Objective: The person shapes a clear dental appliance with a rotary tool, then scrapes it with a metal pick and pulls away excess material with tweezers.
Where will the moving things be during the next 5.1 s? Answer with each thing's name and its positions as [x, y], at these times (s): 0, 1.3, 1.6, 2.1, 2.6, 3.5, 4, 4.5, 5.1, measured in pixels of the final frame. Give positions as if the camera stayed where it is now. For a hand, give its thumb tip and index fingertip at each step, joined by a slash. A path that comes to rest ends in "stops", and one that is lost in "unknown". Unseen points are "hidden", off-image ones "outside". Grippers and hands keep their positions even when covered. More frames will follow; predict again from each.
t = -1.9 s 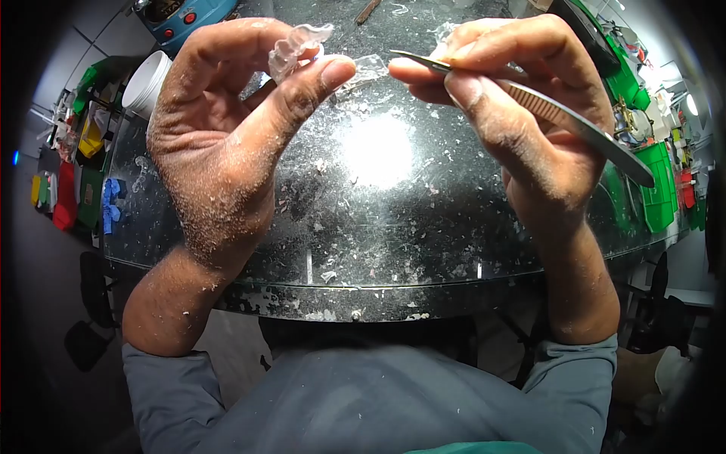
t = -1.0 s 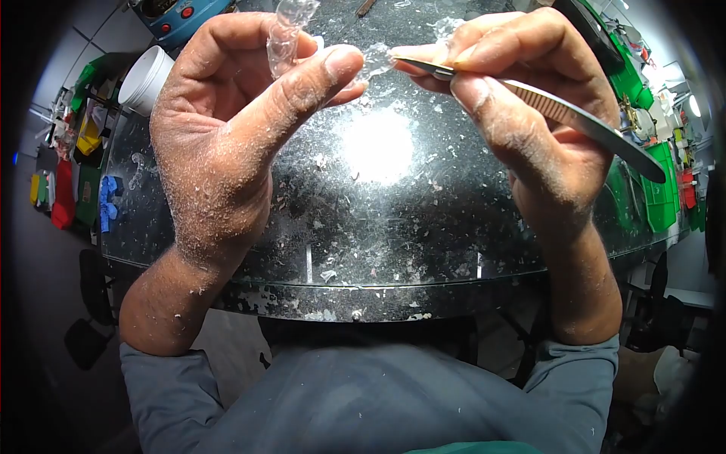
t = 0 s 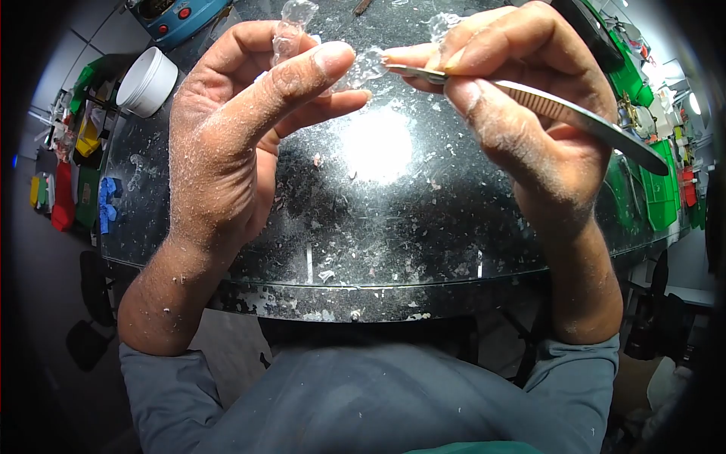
clear dental aligner: [295, 41] [307, 78] [300, 80] [315, 87] [301, 70] [354, 54] [347, 52] [344, 57] [364, 55]
steel scalpel: [539, 104] [506, 133] [512, 129] [504, 133] [492, 142] [558, 73] [552, 57] [555, 71] [556, 65]
left hand: [315, 60]/[314, 37] [314, 100]/[292, 68] [350, 95]/[318, 51] [366, 106]/[335, 62] [344, 83]/[317, 50] [297, 31]/[340, 38] [282, 16]/[336, 30] [282, 26]/[332, 32] [329, 55]/[328, 37]
right hand: [435, 75]/[434, 32] [419, 93]/[421, 49] [416, 93]/[418, 50] [413, 98]/[414, 58] [406, 110]/[405, 78] [543, 17]/outside [500, 39]/[467, 1] [494, 58]/[475, 34] [499, 58]/[473, 35]

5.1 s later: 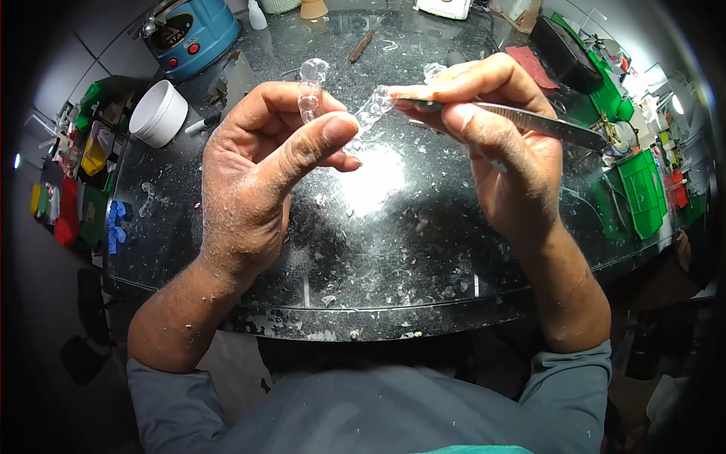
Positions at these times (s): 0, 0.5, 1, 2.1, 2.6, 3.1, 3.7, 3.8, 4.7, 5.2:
clear dental aligner: [358, 120] [346, 134] [368, 144] [357, 118] [346, 132] [365, 188] [372, 137] [368, 132] [323, 97] [315, 92]
steel scalpel: [510, 115] [524, 119] [510, 157] [534, 146] [505, 129] [481, 212] [468, 157] [479, 146] [515, 95] [515, 88]
left hand: [333, 123]/[331, 102] [364, 171]/[335, 122] [368, 196]/[362, 143] [351, 133]/[357, 115] [314, 104]/[353, 97] [347, 118]/[377, 138] [392, 173]/[392, 112] [381, 167]/[386, 118] [321, 108]/[341, 91] [308, 104]/[333, 85]
right hand: [463, 115]/[444, 97] [444, 100]/[426, 98] [406, 133]/[403, 115] [427, 129]/[426, 121] [395, 151]/[386, 126] [392, 158]/[386, 134] [393, 130]/[390, 115] [401, 125]/[402, 109] [443, 87]/[449, 89] [448, 79]/[455, 86]

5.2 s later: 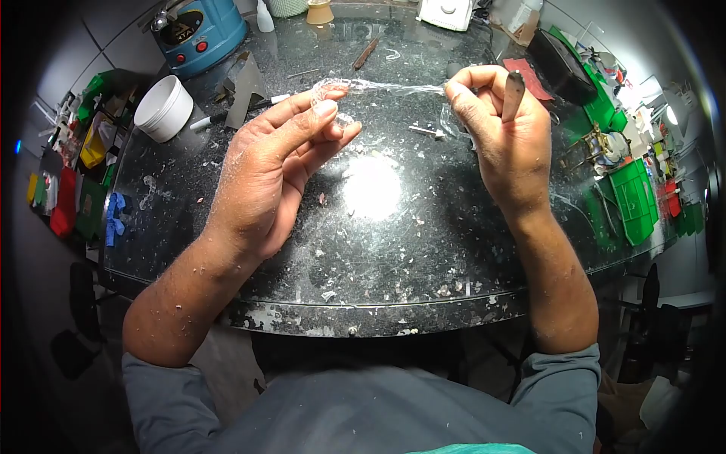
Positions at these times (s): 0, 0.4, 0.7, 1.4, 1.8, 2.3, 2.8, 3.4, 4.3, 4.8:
clear dental aligner: [327, 95] [323, 93] [330, 115] [287, 151] [298, 160] [291, 144] [296, 144] [307, 146] [379, 128] [391, 94]
steel scalpel: [512, 99] [516, 93] [516, 99] [505, 153] [464, 156] [477, 150] [475, 135] [528, 66] [456, 108] [480, 88]
thin clear plastic film strip: [406, 87] [437, 104] [446, 106] [408, 81] [398, 132] [445, 81] [405, 84] [458, 132] hidden hidden
left hand: [321, 105]/[343, 90] [311, 103]/[336, 86] [314, 107]/[341, 95] [291, 91]/[296, 165] [308, 85]/[316, 170] [277, 103]/[299, 126] [278, 85]/[305, 138] [280, 104]/[366, 122] [364, 130]/[366, 83] [334, 109]/[363, 106]
right hand: [451, 89]/[456, 95] [458, 88]/[461, 85] [457, 85]/[452, 79] [486, 87]/[414, 65] [455, 140]/[417, 89] [429, 119]/[407, 93] [440, 117]/[420, 82] [512, 70]/[459, 67] [402, 137]/[397, 130] [436, 102]/[423, 116]

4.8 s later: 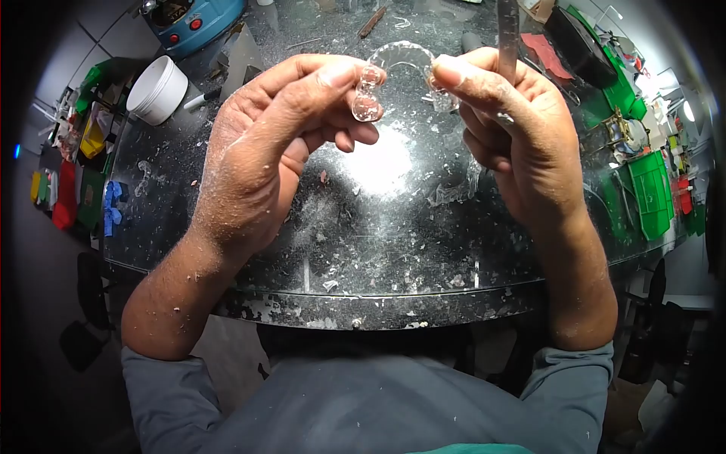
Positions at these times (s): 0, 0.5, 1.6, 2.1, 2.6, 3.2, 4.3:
clear dental aligner: [399, 54] [399, 56] [387, 114] [394, 127] [355, 98] [346, 105] [274, 100]
steel scalpel: [507, 51] [502, 50] [483, 49] [470, 45] [526, 94] [517, 137] [437, 121]
thin clear plastic film strip: hidden hidden [448, 136] [474, 90] [495, 50] [483, 50] hidden
left hand: [328, 71]/[366, 70] [340, 70]/[375, 76] [343, 99]/[380, 67] [326, 90]/[387, 76] [343, 142]/[363, 98] [336, 149]/[353, 91] [225, 74]/[283, 91]
right hand: [455, 64]/[439, 82] [450, 63]/[439, 78] [467, 40]/[437, 102] [453, 51]/[415, 99] [598, 45]/[522, 43] [455, 118]/[429, 89] [526, 31]/[526, 25]

